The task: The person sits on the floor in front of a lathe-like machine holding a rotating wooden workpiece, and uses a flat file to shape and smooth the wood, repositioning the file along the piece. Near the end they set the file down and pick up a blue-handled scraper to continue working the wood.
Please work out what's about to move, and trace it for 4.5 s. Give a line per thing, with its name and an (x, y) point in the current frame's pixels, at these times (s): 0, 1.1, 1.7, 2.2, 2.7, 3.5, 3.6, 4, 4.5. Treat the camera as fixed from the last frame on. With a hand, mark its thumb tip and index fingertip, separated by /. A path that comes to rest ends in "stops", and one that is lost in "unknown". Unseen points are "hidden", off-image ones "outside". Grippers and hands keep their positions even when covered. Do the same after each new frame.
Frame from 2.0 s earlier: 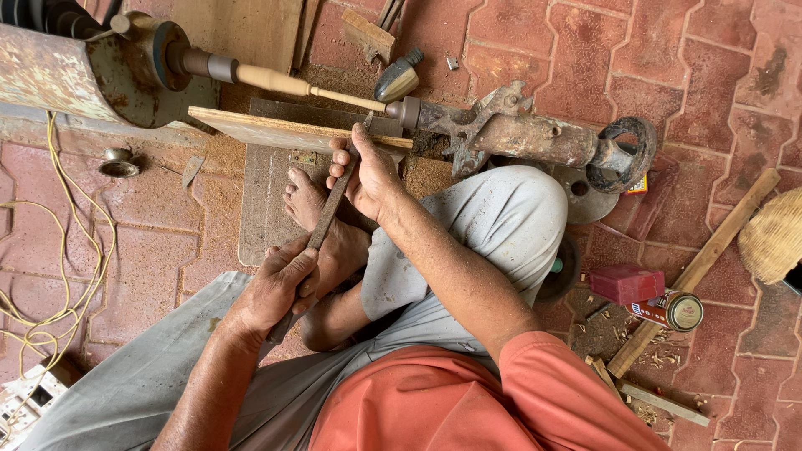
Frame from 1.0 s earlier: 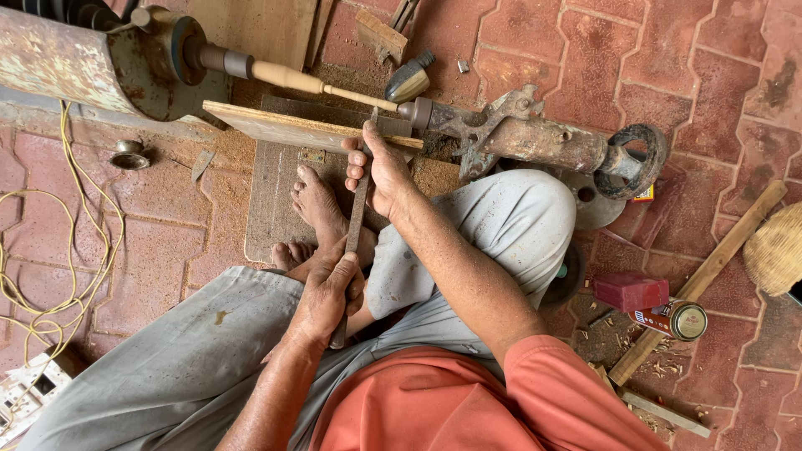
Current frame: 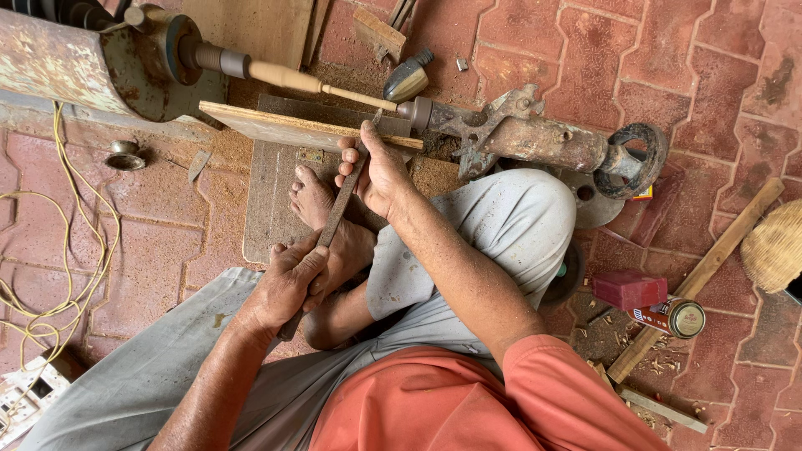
flat metal file: (332, 227) (336, 228) (354, 229) (327, 227) (322, 223) (345, 231) (349, 231) (338, 226) (323, 224)
left hand: (321, 251)/(336, 239) (327, 253)/(339, 257) (352, 257)/(362, 238) (319, 250)/(332, 235) (311, 245)/(326, 230) (340, 257)/(352, 242) (346, 257)/(359, 245) (329, 252)/(344, 246) (314, 245)/(326, 229)

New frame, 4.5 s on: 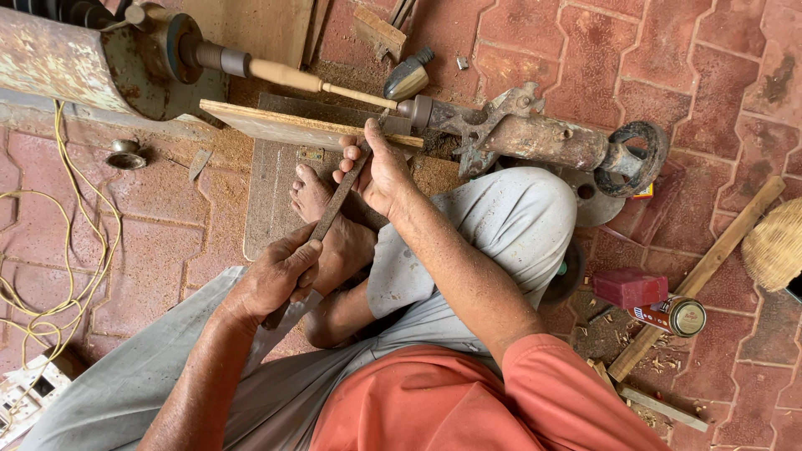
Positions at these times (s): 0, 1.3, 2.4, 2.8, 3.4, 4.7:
flat metal file: (325, 223) (346, 227) (331, 225) (331, 225) (338, 225) (342, 225)
left hand: (316, 244)/(328, 228) (344, 252)/(354, 259) (325, 247)/(338, 232) (325, 247)/(341, 238) (331, 250)/(342, 255) (334, 251)/(346, 255)

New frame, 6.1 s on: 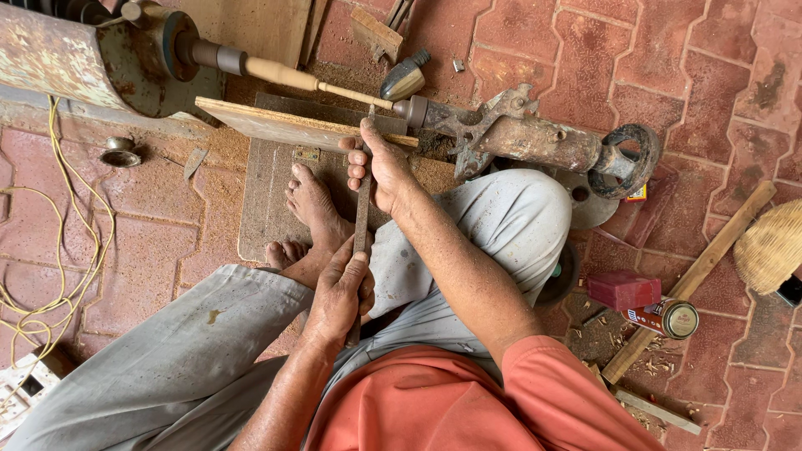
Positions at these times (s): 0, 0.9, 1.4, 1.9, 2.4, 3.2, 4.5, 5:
flat metal file: (362, 225) (318, 222) (329, 224) (345, 226) (352, 230) (347, 232) (353, 229) (342, 227)
left hand: (361, 256)/(367, 235) (308, 241)/(325, 234) (322, 250)/(330, 263) (340, 253)/(353, 242) (345, 253)/(355, 235) (342, 252)/(351, 233) (348, 254)/(360, 238) (339, 249)/(350, 253)

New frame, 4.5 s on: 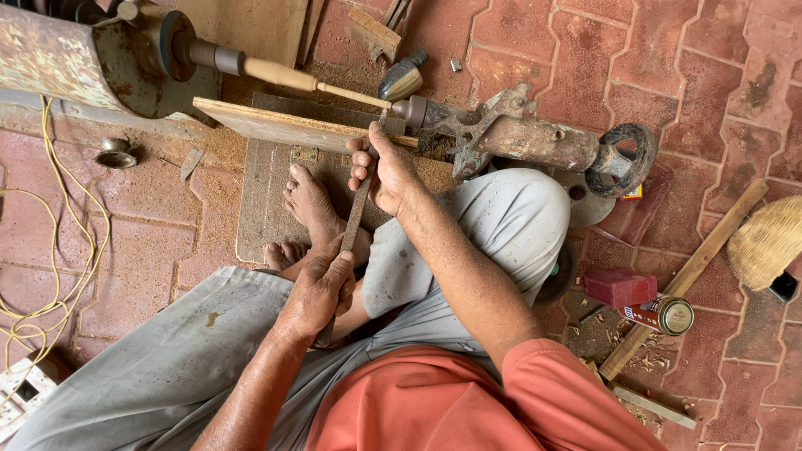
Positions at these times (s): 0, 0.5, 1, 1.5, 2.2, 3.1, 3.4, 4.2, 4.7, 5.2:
flat metal file: (352, 228) (342, 226) (341, 227) (355, 228) (342, 225) (336, 226) (343, 231) (333, 230) (323, 224) (317, 218)
left hand: (348, 253)/(359, 237) (339, 247)/(350, 252) (334, 251)/(347, 248) (352, 255)/(363, 241) (337, 248)/(348, 245) (327, 248)/(341, 252) (333, 264)/(350, 246) (322, 262)/(341, 255) (313, 254)/(333, 250) (307, 247)/(322, 230)
right hand: (378, 123)/(353, 147) (379, 122)/(353, 144) (379, 124)/(352, 146) (377, 123)/(353, 147) (379, 122)/(352, 144) (379, 122)/(351, 143) (369, 124)/(344, 147) (356, 122)/(331, 136) (341, 115)/(317, 130) (332, 103)/(312, 128)

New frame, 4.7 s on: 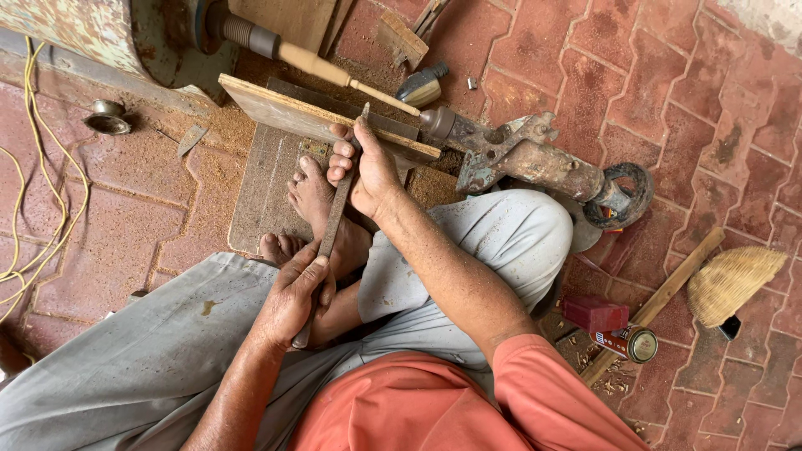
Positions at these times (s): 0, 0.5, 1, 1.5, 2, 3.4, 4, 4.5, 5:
flat metal file: (332, 225) (326, 218) (328, 213) (323, 214) (328, 215) (329, 215) (316, 213) (303, 213) (341, 220)
left hand: (322, 256)/(340, 253) (316, 248)/(330, 232) (321, 245)/(337, 233) (317, 243)/(333, 242) (322, 246)/(335, 228) (326, 244)/(337, 228) (310, 241)/(317, 224) (297, 237)/(310, 240) (340, 252)/(350, 237)
right hand: (363, 119)/(336, 130) (357, 106)/(332, 127) (349, 102)/(326, 125) (350, 103)/(325, 124) (358, 104)/(330, 127) (356, 103)/(330, 126) (358, 104)/(329, 125) stops

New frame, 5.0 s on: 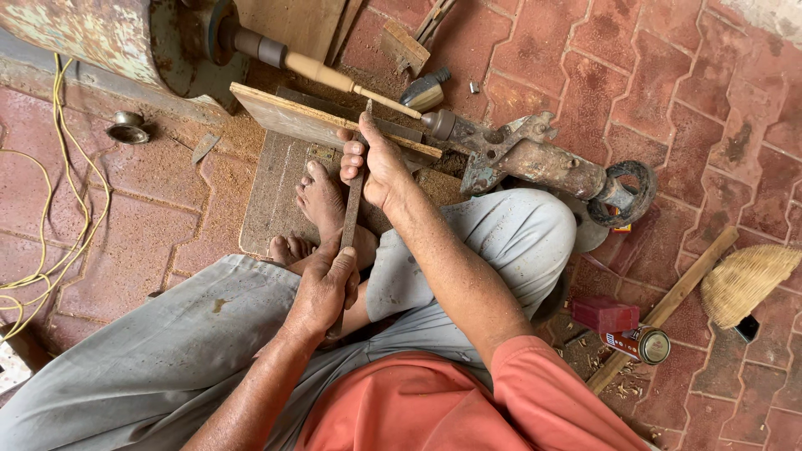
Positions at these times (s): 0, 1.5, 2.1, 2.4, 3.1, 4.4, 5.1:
flat metal file: (351, 220) (322, 214) (357, 223) (353, 223) (338, 220) (348, 222) (353, 226)
left hand: (350, 251)/(359, 237) (317, 241)/(321, 221) (360, 252)/(372, 235) (352, 253)/(356, 230) (332, 245)/(332, 227) (346, 253)/(355, 240) (353, 255)/(361, 242)
right hand: (368, 114)/(343, 135) (372, 113)/(344, 132) (373, 118)/(347, 139) (374, 118)/(349, 139) (377, 119)/(350, 136) (375, 119)/(349, 140) (384, 125)/(360, 143)

